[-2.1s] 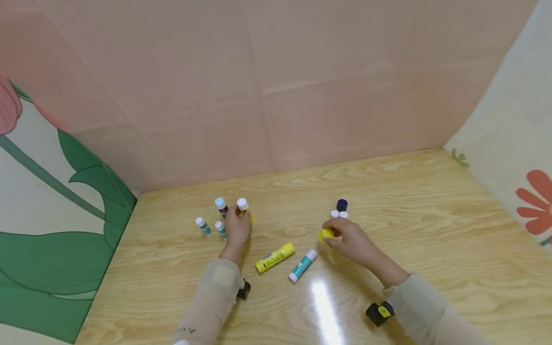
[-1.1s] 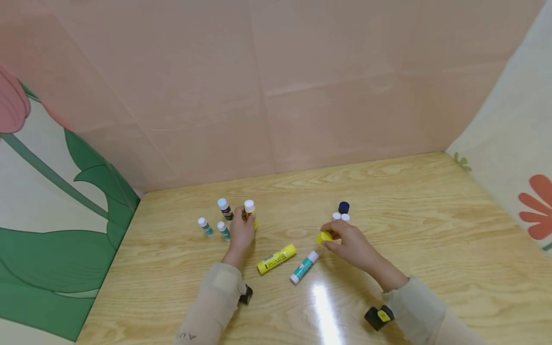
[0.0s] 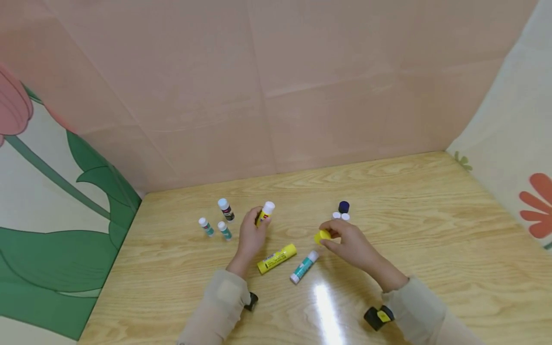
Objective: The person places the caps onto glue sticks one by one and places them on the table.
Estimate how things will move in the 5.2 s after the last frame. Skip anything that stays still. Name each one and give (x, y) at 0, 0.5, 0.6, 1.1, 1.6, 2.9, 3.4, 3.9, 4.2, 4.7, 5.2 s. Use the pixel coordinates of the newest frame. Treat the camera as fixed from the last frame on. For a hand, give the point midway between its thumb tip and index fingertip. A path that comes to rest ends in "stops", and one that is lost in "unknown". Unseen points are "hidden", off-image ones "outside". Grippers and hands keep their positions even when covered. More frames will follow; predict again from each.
yellow glue stick with red label: (265, 214) (270, 220) (270, 221) (274, 228) (277, 233) (286, 239) (291, 242) (293, 243) stops
yellow cap: (323, 237) (322, 235) (322, 235) (321, 234) (320, 236) (318, 235) (316, 236) (315, 237) (314, 237) stops
left hand: (281, 213) (287, 217) (288, 218) (291, 226) (294, 230) (304, 236) (310, 240) (313, 242) stops

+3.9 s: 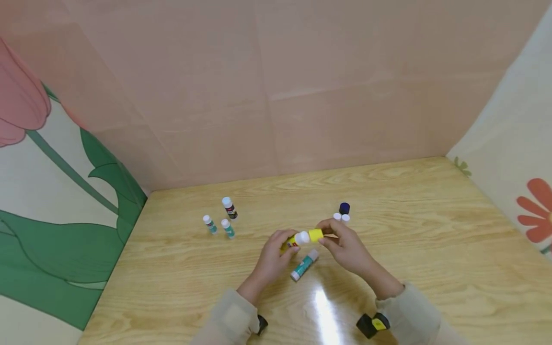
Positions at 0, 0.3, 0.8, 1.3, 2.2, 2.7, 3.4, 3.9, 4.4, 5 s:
yellow glue stick with red label: (294, 241) (295, 241) (295, 243) (296, 244) (296, 248) (296, 249) (298, 248) (296, 250) (292, 251) (282, 249)
yellow cap: (316, 235) (315, 235) (314, 237) (313, 239) (310, 244) (309, 246) (309, 244) (308, 245) (303, 246) (294, 242)
left hand: (313, 240) (315, 241) (316, 242) (315, 244) (315, 246) (316, 247) (317, 244) (317, 246) (311, 248) (301, 245)
right hand: (333, 235) (332, 235) (331, 236) (329, 239) (326, 244) (324, 246) (325, 244) (324, 243) (324, 244) (329, 244)

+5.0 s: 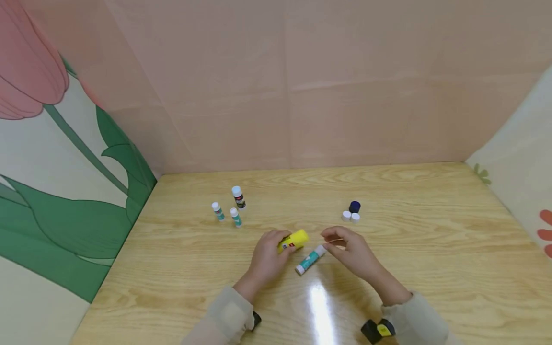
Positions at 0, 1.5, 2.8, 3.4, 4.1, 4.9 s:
yellow glue stick with red label: (289, 242) (267, 240) (266, 243) (267, 243) (262, 247) (262, 247)
yellow cap: (301, 237) (277, 233) (274, 238) stops
left hand: (308, 240) (285, 238) (282, 243) (282, 243) (266, 239) (251, 231)
right hand: (337, 241) (349, 239) (361, 231) (364, 231) stops

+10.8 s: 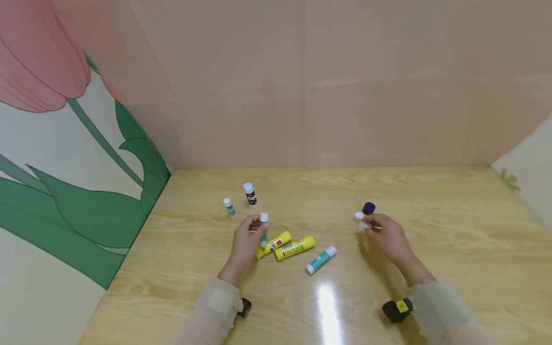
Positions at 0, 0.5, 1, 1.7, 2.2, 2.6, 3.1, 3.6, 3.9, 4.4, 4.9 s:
small teal glue stick: (264, 230) (265, 230) (266, 231) (265, 229) (269, 228) (269, 229) (270, 229) (270, 228) (276, 234) (283, 239) (286, 240)
small white cap: (363, 226) (362, 227) (359, 227) (355, 227) (355, 227) (354, 227) (356, 229) (354, 230) (346, 230) (332, 232) (329, 234)
left hand: (280, 220) (281, 221) (280, 223) (280, 224) (284, 223) (284, 223) (285, 223) (289, 226) (297, 231) (306, 236) (309, 238)
right hand: (379, 225) (379, 226) (375, 226) (371, 226) (372, 226) (370, 226) (372, 227) (371, 227) (364, 228) (349, 230) (346, 232)

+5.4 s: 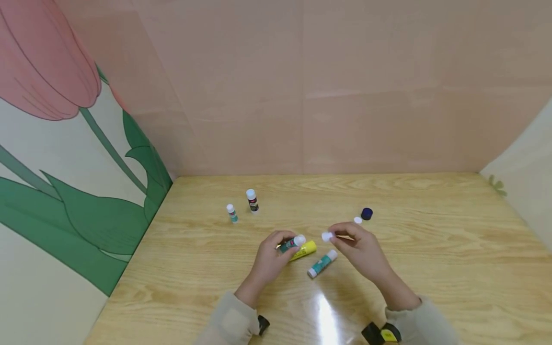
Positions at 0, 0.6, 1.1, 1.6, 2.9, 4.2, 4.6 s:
small teal glue stick: (291, 244) (294, 245) (295, 246) (297, 246) hidden (304, 250) (303, 250)
small white cap: (327, 236) (325, 237) (325, 238) (324, 237) (323, 240) (321, 245) (320, 246)
right hand: (344, 234) (342, 235) (341, 236) (340, 235) (339, 238) (337, 243) (337, 245)

